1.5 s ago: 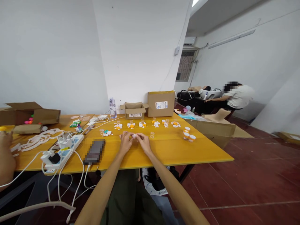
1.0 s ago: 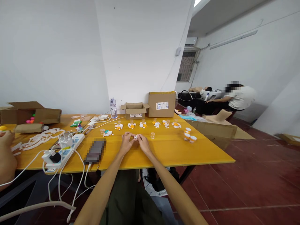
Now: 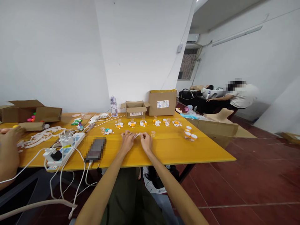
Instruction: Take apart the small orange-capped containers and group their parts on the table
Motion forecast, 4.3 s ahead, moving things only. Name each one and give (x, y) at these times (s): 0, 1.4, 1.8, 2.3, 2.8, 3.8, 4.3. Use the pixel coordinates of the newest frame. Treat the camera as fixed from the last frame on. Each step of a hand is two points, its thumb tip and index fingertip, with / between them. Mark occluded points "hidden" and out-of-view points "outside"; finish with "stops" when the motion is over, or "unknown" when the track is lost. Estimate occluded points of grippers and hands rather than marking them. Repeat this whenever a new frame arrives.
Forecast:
small white and orange container: (136, 135) (131, 138) (131, 137) (131, 136) (132, 134) (125, 136) (129, 139)
left hand: (133, 138)/(138, 136) (132, 141)/(133, 135) (132, 141)/(133, 135) (132, 141)/(133, 136) (133, 135)/(133, 133) (124, 138)/(125, 135) (130, 140)/(132, 140)
right hand: (141, 133)/(140, 137) (133, 140)/(129, 141) (132, 139)/(130, 141) (134, 136)/(130, 138) (134, 135)/(131, 137) (133, 139)/(131, 142) (134, 139)/(132, 141)

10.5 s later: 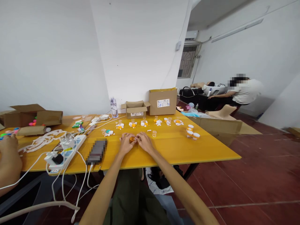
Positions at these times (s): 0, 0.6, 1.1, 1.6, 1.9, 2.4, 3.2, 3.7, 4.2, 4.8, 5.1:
small white and orange container: (133, 139) (136, 138) (136, 138) (136, 138) (137, 137) (137, 138) (137, 138) (138, 137) (139, 138) (144, 135) (149, 135)
left hand: (134, 141)/(136, 139) (135, 140)/(136, 140) (135, 140)/(136, 140) (134, 140)/(136, 140) (134, 142)/(138, 141) (134, 141)/(135, 134) (136, 142)/(133, 134) (139, 142)/(136, 134) (135, 133)/(134, 130) (147, 140)/(146, 133) (153, 140)/(151, 132)
right hand: (136, 138)/(134, 140) (136, 137)/(135, 141) (136, 138)/(136, 141) (135, 138)/(135, 140) (141, 136)/(139, 138) (142, 137)/(139, 137) (145, 135)/(143, 132) (146, 139)/(138, 134) (153, 131)/(151, 125) (147, 132)/(144, 130) (149, 130)/(147, 130)

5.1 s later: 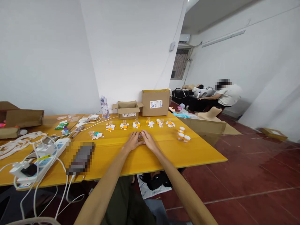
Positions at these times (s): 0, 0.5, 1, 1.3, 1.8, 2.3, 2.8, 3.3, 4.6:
small white and orange container: (140, 137) (151, 134) (157, 133) (160, 133) (159, 133) stops
small white and orange container: (181, 136) (181, 136) (181, 136) (181, 136) (181, 136) (174, 138) (127, 142) (123, 140) (122, 140)
left hand: (144, 142)/(142, 134) (154, 138)/(152, 133) (163, 139)/(159, 133) (166, 137)/(161, 132) (164, 139)/(159, 128) (150, 142)/(150, 135) (129, 142)/(130, 140) (124, 139)/(125, 139) (123, 137)/(123, 140)
right hand: (141, 132)/(138, 132) (152, 129)/(149, 132) (169, 131)/(168, 127) (179, 136)/(184, 132) (178, 138)/(181, 136) (171, 138)/(174, 136) (128, 145)/(128, 143) (123, 143)/(124, 143) (122, 141)/(123, 142)

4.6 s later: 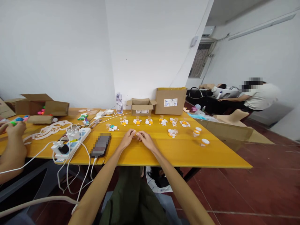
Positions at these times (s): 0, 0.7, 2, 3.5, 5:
small clear plastic cup: hidden hidden (145, 132) (155, 129) (155, 127)
left hand: (136, 131)/(136, 134) (136, 131)/(136, 134) (138, 135)/(135, 132) (136, 138)/(136, 136) (137, 135)/(137, 132)
right hand: (136, 134)/(136, 135) (136, 134)/(136, 135) (143, 132)/(144, 130) (154, 132)/(152, 131) (137, 132)/(138, 138)

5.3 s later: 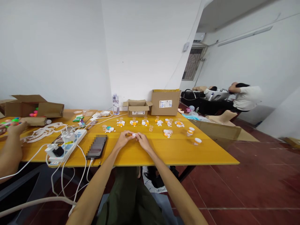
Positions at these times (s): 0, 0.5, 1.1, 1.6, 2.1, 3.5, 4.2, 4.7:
right hand: (134, 134)/(135, 140) (135, 132)/(134, 140) (135, 131)/(136, 140) (135, 131)/(135, 140) (135, 132)/(136, 140) (139, 131)/(138, 137) (135, 134)/(132, 134) (135, 134)/(133, 138)

